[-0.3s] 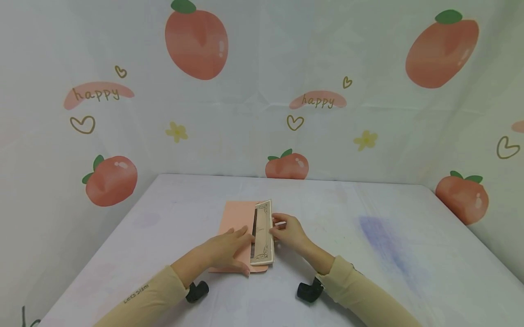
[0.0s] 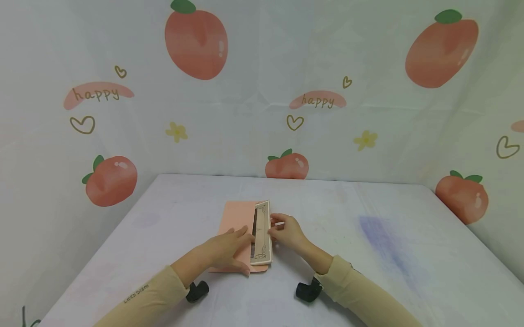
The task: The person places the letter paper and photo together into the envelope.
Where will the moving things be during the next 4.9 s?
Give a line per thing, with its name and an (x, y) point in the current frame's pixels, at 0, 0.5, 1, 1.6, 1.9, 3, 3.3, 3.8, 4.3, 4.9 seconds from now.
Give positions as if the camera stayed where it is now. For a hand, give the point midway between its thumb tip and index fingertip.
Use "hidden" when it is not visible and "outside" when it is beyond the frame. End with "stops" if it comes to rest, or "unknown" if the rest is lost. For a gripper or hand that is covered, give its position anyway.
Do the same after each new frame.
right hand: (267, 226) (265, 226) (263, 226) (260, 228) (259, 228) (255, 228) stops

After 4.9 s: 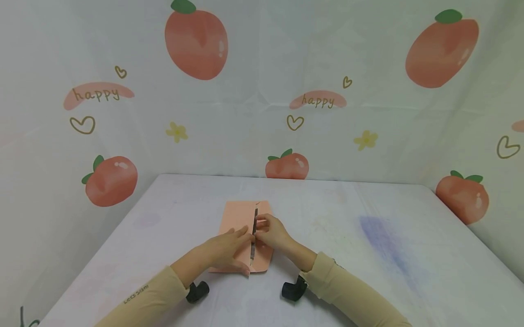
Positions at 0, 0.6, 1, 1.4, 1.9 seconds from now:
right hand: (252, 229) (252, 230) (251, 230) (253, 228) (268, 223)

